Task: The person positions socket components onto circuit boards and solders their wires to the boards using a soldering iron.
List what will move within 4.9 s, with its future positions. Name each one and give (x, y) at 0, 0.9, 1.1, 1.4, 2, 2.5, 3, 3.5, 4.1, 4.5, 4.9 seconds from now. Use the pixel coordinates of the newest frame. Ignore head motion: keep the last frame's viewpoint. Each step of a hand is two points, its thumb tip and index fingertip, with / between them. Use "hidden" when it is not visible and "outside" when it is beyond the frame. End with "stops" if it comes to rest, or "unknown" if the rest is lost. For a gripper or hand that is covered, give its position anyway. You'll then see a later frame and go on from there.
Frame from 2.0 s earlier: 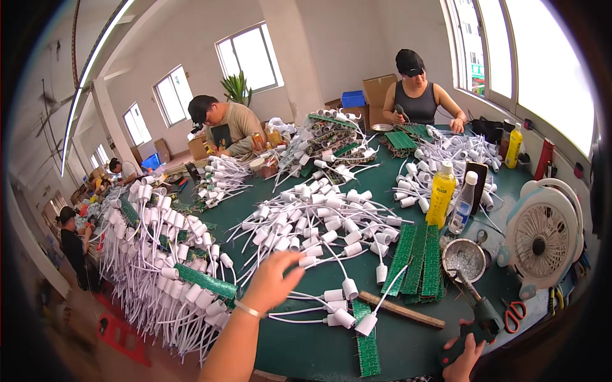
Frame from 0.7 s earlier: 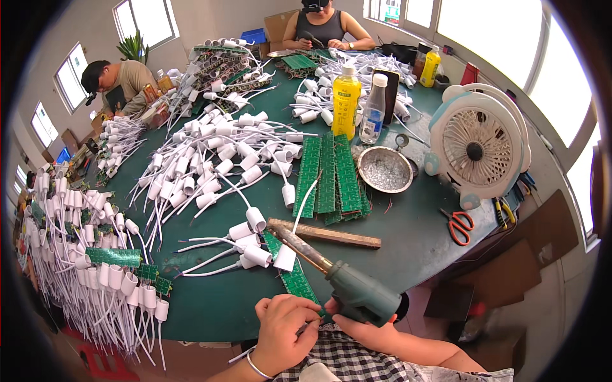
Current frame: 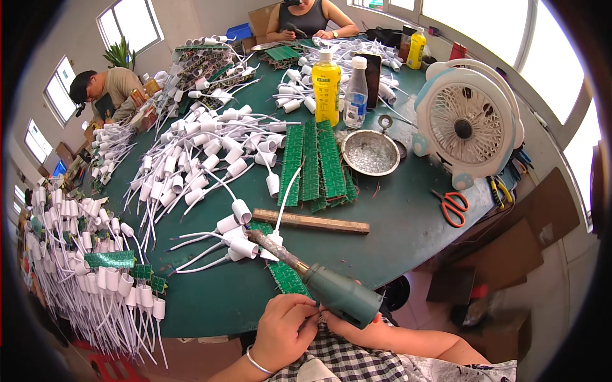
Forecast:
dark green soldering gun: (338, 291) (396, 311) (391, 315) (385, 313) (383, 313) (377, 315) (379, 309) (383, 306) (370, 306) (383, 309) (379, 306)
left hand: (315, 319)/(313, 313) (261, 297)/(258, 295) (260, 293)/(257, 293) (259, 293)/(257, 292) (260, 293)/(257, 291) (261, 291)/(257, 291) (261, 280)/(257, 278) (271, 281)/(267, 279) (269, 282)/(266, 281) unknown
right hand: (320, 318)/(324, 286) (370, 323)/(363, 310) (371, 321)/(366, 307) (369, 322)/(363, 306) (366, 322)/(360, 305) (360, 329)/(355, 312) (359, 329)/(357, 311) (366, 325)/(365, 307) (359, 322)/(359, 305) (361, 328)/(365, 304) (362, 322)/(363, 304)

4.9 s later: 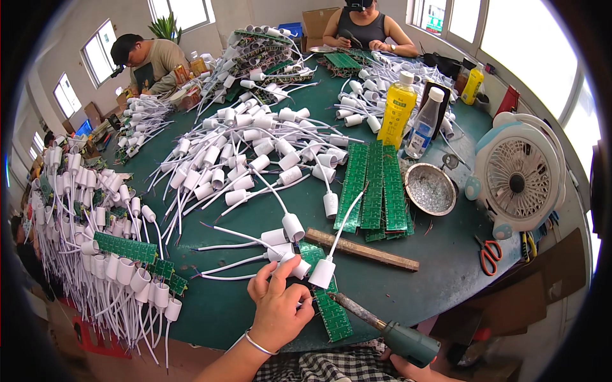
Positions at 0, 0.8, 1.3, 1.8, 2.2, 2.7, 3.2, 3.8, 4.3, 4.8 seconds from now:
dark green soldering gun: (406, 342) (403, 342) (398, 342) (452, 301) (463, 258) (460, 257) (463, 259) (466, 258) (467, 260) (418, 301)
white socket with wire: hidden hidden hidden (297, 307) (292, 306) (310, 286) stops
white socket with wire: hidden hidden hidden hidden hidden hidden hidden (228, 257) (233, 277) (314, 343)
left hand: (306, 303)/(303, 302) (309, 307)/(305, 306) (310, 308)/(307, 306) (309, 305)/(305, 304) (304, 311)/(293, 296) (287, 269)/(299, 255) (231, 189)/(227, 180) (204, 304)/(202, 301) (241, 280)/(233, 264) (324, 339)/(323, 334)
right hand: (387, 355)/(392, 337) (385, 356)/(390, 339) (384, 358)/(389, 340) (432, 321)/(431, 297) (453, 278)/(451, 260) (448, 278)/(446, 261) (451, 280)/(451, 261) (457, 275)/(453, 258) (458, 278)/(454, 260) (391, 330)/(388, 311)

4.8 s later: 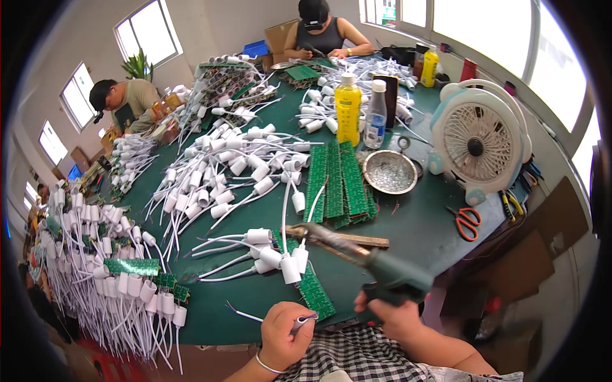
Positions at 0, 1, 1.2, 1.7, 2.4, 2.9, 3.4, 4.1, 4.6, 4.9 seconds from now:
dark green soldering gun: (392, 274) (360, 294) (366, 297) (369, 308) (406, 303) (400, 320) (394, 320) (402, 319) stops
white socket with wire: (300, 324) hidden hidden hidden (285, 306) (289, 304) (289, 304) (290, 304) (288, 306) hidden
left hand: (309, 319)/(306, 314) (326, 330)/(331, 321) (334, 333)/(333, 322) (338, 328)/(334, 319) (298, 302)/(295, 301) (301, 300)/(298, 299) (301, 300)/(297, 300) (300, 299)/(296, 300) (299, 301)/(296, 299) (301, 305)/(300, 302)
right hand: (372, 304)/(366, 288) (336, 322)/(337, 313) (341, 326)/(340, 319) (342, 324)/(343, 315) (379, 318)/(374, 307) (391, 337)/(388, 317) (384, 339)/(382, 323) (392, 336)/(390, 317) stops

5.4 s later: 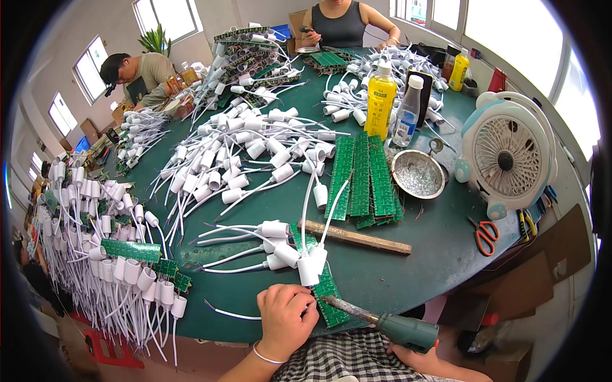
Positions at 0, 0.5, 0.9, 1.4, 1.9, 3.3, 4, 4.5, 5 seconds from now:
dark green soldering gun: (404, 329) (399, 331) (448, 299) (478, 218) (477, 224) (477, 223) (482, 227) stops
white socket with wire: hidden hidden (305, 309) (302, 302) hidden (302, 294) stops
white socket with wire: hidden hidden hidden hidden hidden (287, 335) (281, 317) (298, 324) (310, 319)
left hand: (312, 306)/(311, 303) (312, 305)/(310, 303) (312, 306)/(309, 305) (319, 307)/(309, 293) (337, 319)/(318, 282) (293, 334)/(290, 323) (292, 309)/(284, 299) (311, 323)/(306, 313) (319, 313)/(317, 310)
right hand: (394, 346)/(393, 330) (390, 348)/(391, 331) (429, 318)/(437, 294) (470, 232)/(470, 221) (474, 237)/(468, 224) (471, 233)/(467, 220) (474, 238)/(471, 225) (477, 242)/(474, 225) (474, 244)/(472, 227)

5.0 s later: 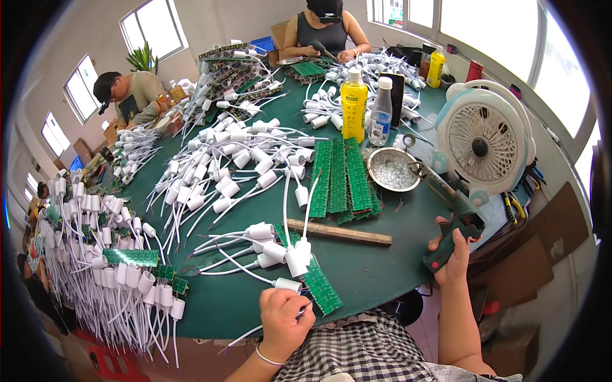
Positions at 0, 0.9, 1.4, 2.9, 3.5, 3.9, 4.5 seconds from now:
dark green soldering gun: (464, 216) (438, 288) (410, 320) (401, 318) (473, 226) (474, 253) (422, 326)
right hand: (456, 230)/(454, 215) (427, 312)/(424, 284) (402, 339)/(400, 316) (397, 337)/(394, 317) (453, 242)/(457, 224) (460, 271)/(463, 251) (405, 344)/(409, 322)

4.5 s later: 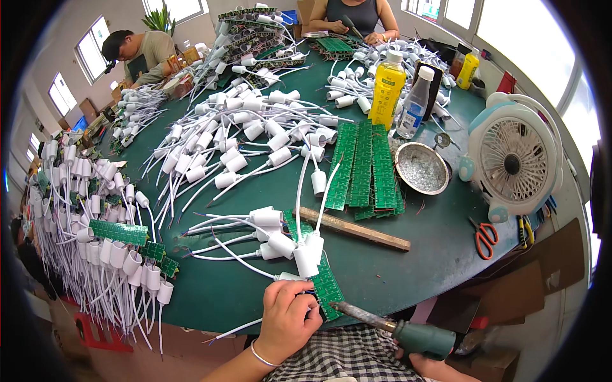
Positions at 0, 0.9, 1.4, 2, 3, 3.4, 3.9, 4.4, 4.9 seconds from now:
dark green soldering gun: (421, 339) (437, 329) (469, 234) (460, 233) (460, 228) (462, 237) (427, 334) (415, 337) (408, 342)
white socket with wire: hidden hidden (297, 304) (300, 291) (306, 292) stops
white socket with wire: hidden hidden hidden hidden (228, 249) (303, 317) (310, 319) stops
left hand: (313, 309)/(312, 305) (313, 307)/(312, 305) (301, 319)/(293, 304) (256, 249)/(261, 240) (244, 257)/(250, 249) (307, 319)/(308, 316) stops
right hand: (402, 355)/(409, 333) (407, 350)/(415, 323) (460, 251)/(452, 232) (454, 247)/(446, 233) (453, 242)/(446, 229) (454, 252)/(446, 239) (415, 354)/(415, 327) (406, 356)/(403, 338) (400, 358)/(396, 348)

